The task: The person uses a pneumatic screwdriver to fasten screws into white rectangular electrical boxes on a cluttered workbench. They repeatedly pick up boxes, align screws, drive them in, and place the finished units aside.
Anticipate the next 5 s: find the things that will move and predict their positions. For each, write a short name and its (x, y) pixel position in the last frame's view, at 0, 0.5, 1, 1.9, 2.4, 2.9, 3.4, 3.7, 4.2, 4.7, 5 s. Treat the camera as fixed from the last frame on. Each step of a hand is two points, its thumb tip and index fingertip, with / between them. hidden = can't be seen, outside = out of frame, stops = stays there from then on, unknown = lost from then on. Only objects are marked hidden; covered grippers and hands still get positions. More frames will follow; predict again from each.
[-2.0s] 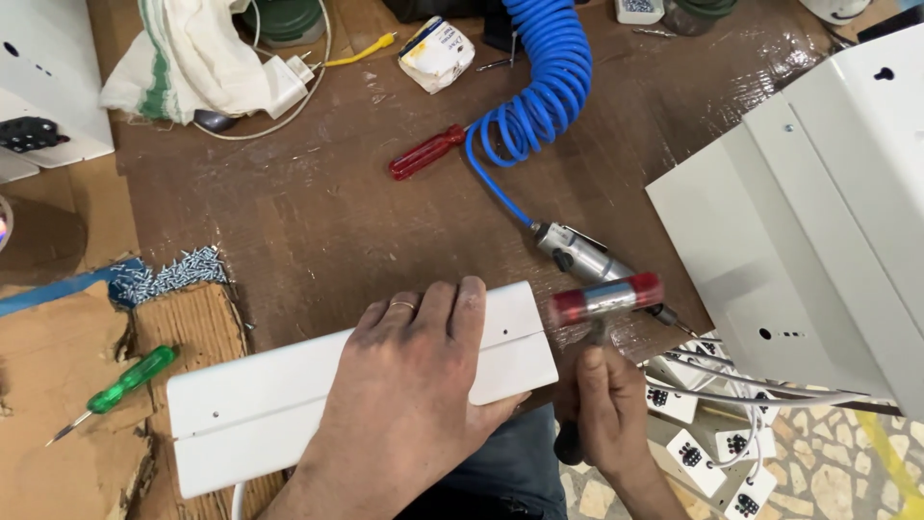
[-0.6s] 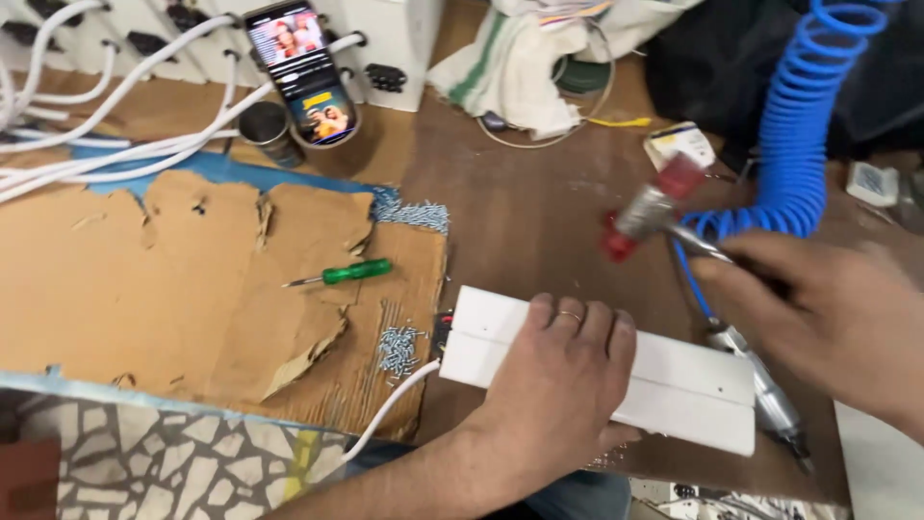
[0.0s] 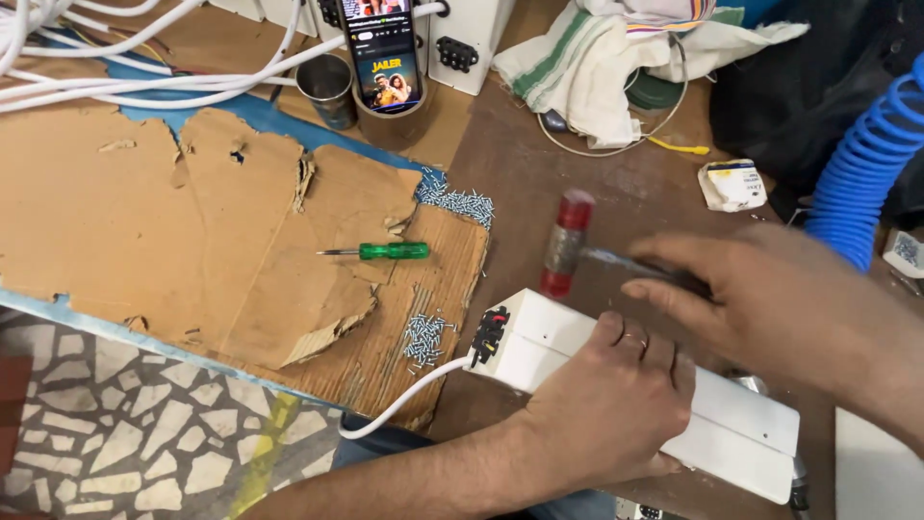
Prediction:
white rectangular electrical box with cable: (642, 393) (652, 401) (661, 395) (726, 399) stops
red-headed mallet with black grip: (650, 270) (577, 272) outside outside stops
silver pneumatic screwdriver with blue coiled hose: (765, 404) (765, 404) (765, 404) (804, 459) (853, 485) outside outside outside outside outside outside
left hand: (659, 463)/(648, 367) (662, 428)/(662, 375) (691, 470)/(703, 351) (488, 264)/(482, 250) (451, 319)/(448, 316) (446, 306)/(436, 313) (449, 319)/(440, 313) (449, 310)/(448, 294) (535, 445)/(548, 445) outside (692, 513)/(699, 502)
right hand: (626, 299)/(641, 269) (629, 303)/(584, 250) (865, 396)/(892, 370) (798, 422)/(774, 417) unknown

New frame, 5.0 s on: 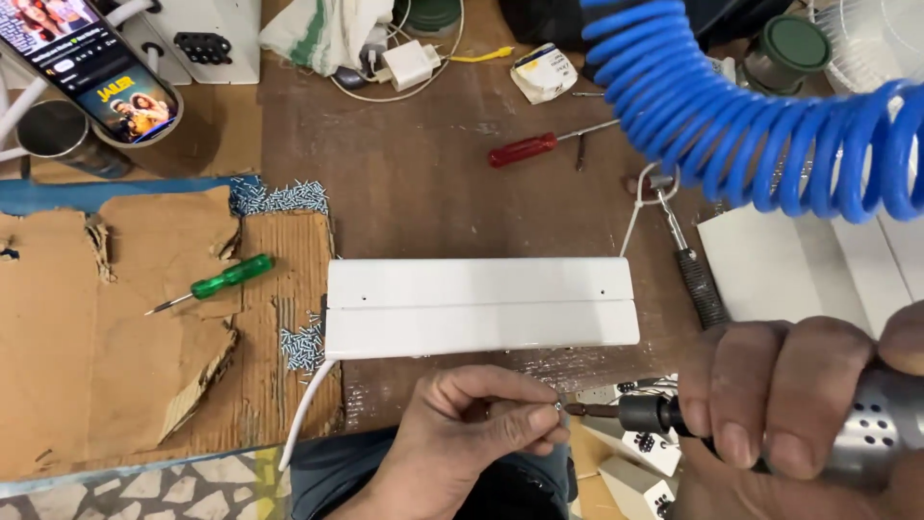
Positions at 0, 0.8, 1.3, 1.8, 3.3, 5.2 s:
silver pneumatic screwdriver with blue coiled hose: (852, 426) (842, 402) (854, 248) (797, 208) (780, 241) (698, 352)
small silver screw: (559, 409) (568, 405) (597, 305) (590, 288) hidden (613, 302)
left hand: (535, 412)/(545, 397) (562, 418)/(561, 383) (604, 322)/(607, 243) (590, 309)/(588, 226) (565, 305)/(585, 216) (300, 353)/(272, 351)
right hand: outside/(871, 377) (906, 426)/(830, 359) (748, 238)/(761, 172) (669, 221)/(677, 169) (665, 275)/(668, 213) (727, 323)/(716, 336)

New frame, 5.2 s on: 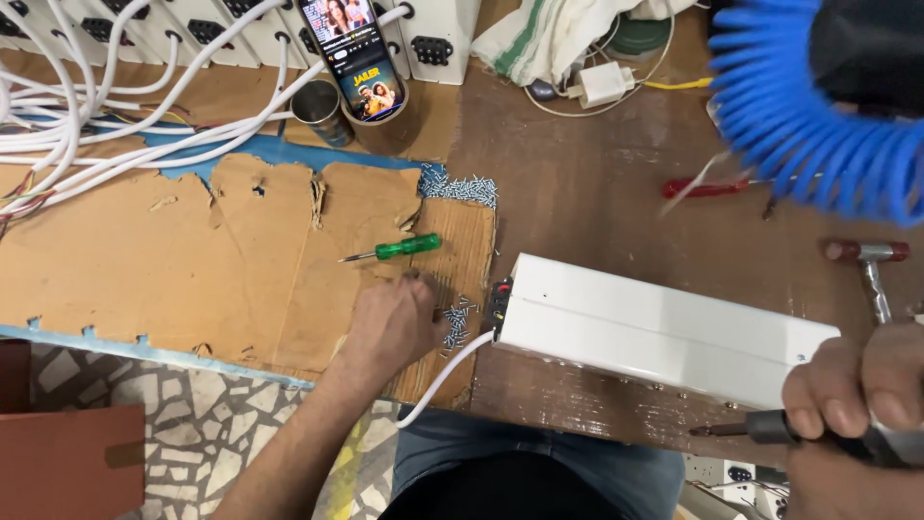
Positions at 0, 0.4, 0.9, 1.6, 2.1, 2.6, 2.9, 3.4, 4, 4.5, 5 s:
white rectangular electrical box with cable: (668, 335) (668, 335) (668, 335) (668, 335) (668, 335) (668, 335) (668, 335) (668, 335) (668, 335) (668, 335) (636, 329)
silver pneumatic screwdriver with blue coiled hose: (888, 441) outside (801, 386) (676, 353) (595, 208) (495, 189) (446, 180) (445, 195) (431, 206) (429, 209) outside
small silver screw: hidden (442, 297) (585, 379) (571, 367) (552, 292) (543, 297) stops
left hand: (440, 316)/(418, 307) (443, 312)/(437, 304) (548, 390)/(559, 379) (545, 373)/(541, 323) (542, 302)/(494, 248) (534, 302)/(489, 255) (537, 301)/(490, 251) (536, 304)/(491, 245) (536, 304)/(486, 239) (535, 303)/(485, 237) (546, 319)/(519, 259)
right hand: outside/(918, 431) outside/(918, 442) outside/(900, 302) (837, 344)/(777, 270) (625, 195)/(636, 161) (564, 210)/(572, 160) (517, 239)/(529, 163) (502, 256)/(537, 188) (497, 262)/(527, 183) (497, 267)/(528, 199) (697, 221)/(745, 133)

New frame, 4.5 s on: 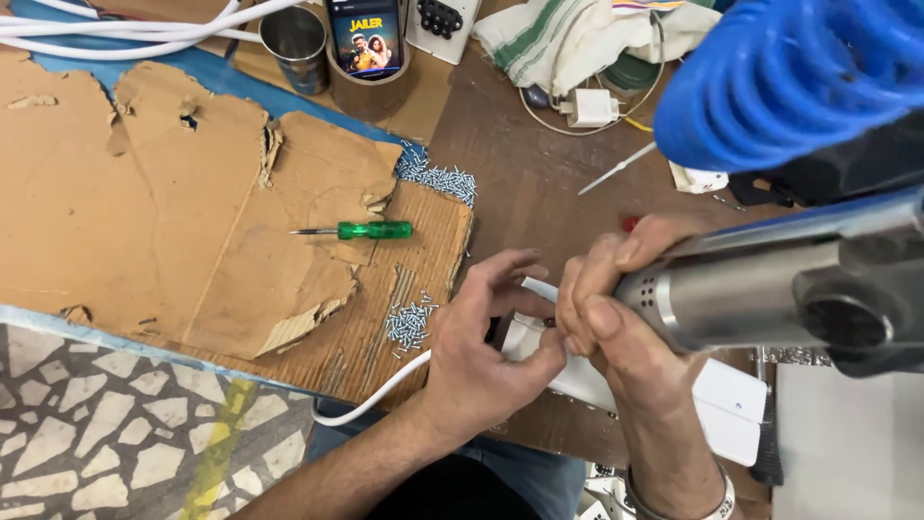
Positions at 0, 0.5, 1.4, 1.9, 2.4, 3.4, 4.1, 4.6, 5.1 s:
white rectangular electrical box with cable: (624, 368) (609, 362) (623, 386) (601, 431) (544, 434) (634, 382) (609, 369) (621, 374) (618, 374)
red-headed mallet with black grip: (765, 390) (765, 390) (765, 390) (765, 390) (765, 390) (765, 390) (759, 387) (782, 396) outside
silver pneumatic screwdriver with blue coiled hose: (765, 293) outside (733, 390) (792, 416) stops
small silver screw: (732, 404) (732, 404) (732, 404) (757, 509) hidden hidden hidden hidden hidden
small silver screw: (549, 322) (548, 328) (546, 338) (529, 429) hidden hidden hidden hidden hidden
left hand: (557, 332)/(522, 253) (555, 348)/(538, 279) (563, 378)/(496, 278) (550, 464)/(498, 313) unknown
right hand: (592, 309)/(633, 240) (857, 323)/(880, 238) (714, 408)/(742, 398) (778, 435)/(713, 414) (673, 466)/(642, 458) (844, 484)/(763, 379) (807, 413)/(803, 396) (806, 402)/(813, 404) (638, 503)/(632, 496)

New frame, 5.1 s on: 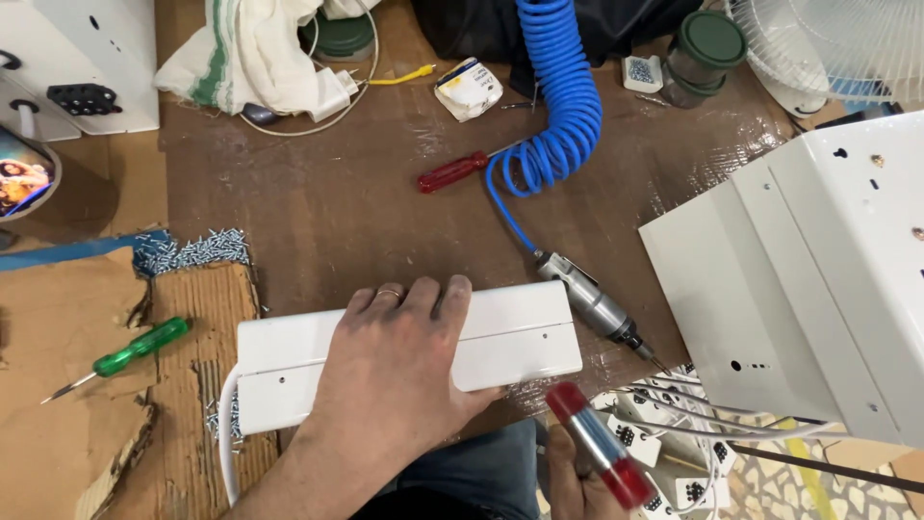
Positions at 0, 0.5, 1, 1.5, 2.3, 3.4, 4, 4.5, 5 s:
white rectangular electrical box with cable: (409, 357) (441, 340) (468, 342) (460, 343) (409, 363) (472, 324) stops
red-headed mallet with black grip: (592, 477) (600, 435) hidden hidden (645, 405) (618, 282) stops
silver pneumatic screwdriver with blue coiled hose: (589, 299) (589, 299) (589, 299) (589, 299) (589, 299) hidden hidden (671, 451) outside
small silver screw: hidden hidden hidden hidden hidden hidden hidden (224, 340) (429, 406)
left hand: (497, 388)/(459, 274) (492, 390)/(454, 280) (334, 430)/(300, 318) (330, 423)/(306, 312) (541, 383)/(505, 272) (84, 468)/(80, 447) (223, 394)/(221, 405) (198, 364)/(190, 360) (351, 466)/(363, 444)
right hand: (557, 433)/(555, 427) (568, 417)/(581, 401) unknown

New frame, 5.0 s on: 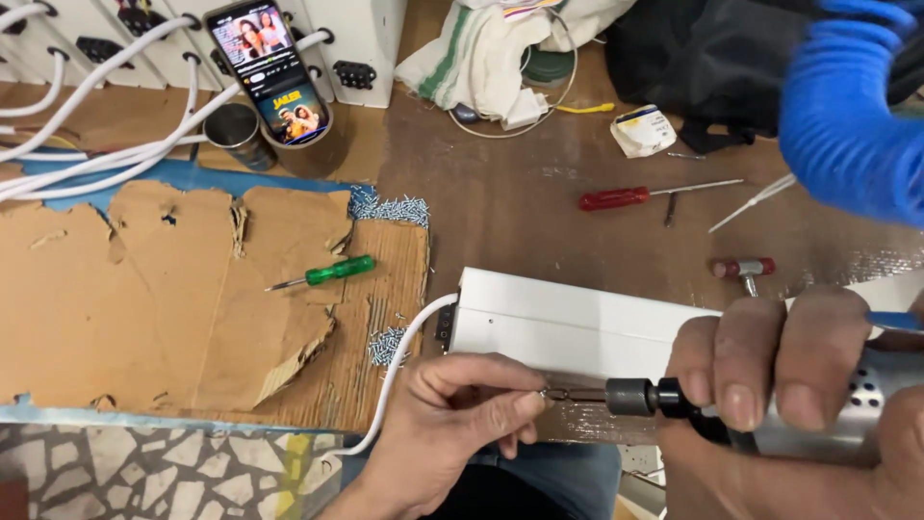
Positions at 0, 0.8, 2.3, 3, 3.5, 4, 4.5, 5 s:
silver pneumatic screwdriver with blue coiled hose: (837, 407) (734, 347) (604, 324) (617, 310) (755, 344) (800, 421) outside outside
small silver screw: (552, 393) (510, 356) (486, 341) (467, 333) (485, 322) stops
small silver screw: hidden hidden hidden hidden hidden hidden (366, 264) (709, 474)
left hand: (528, 401)/(536, 389) (498, 367)/(468, 309) (485, 336)/(456, 333) (482, 333)/(452, 316) (341, 301)/(343, 289) (387, 322)/(384, 327) (354, 275)/(352, 264) (683, 491)/(693, 477)
right hand: (902, 395)/(838, 431) (661, 336)/(697, 273) (488, 330)/(533, 274) (498, 309)/(518, 254) (760, 298)/(745, 318) (831, 401)/(810, 411) outside outside

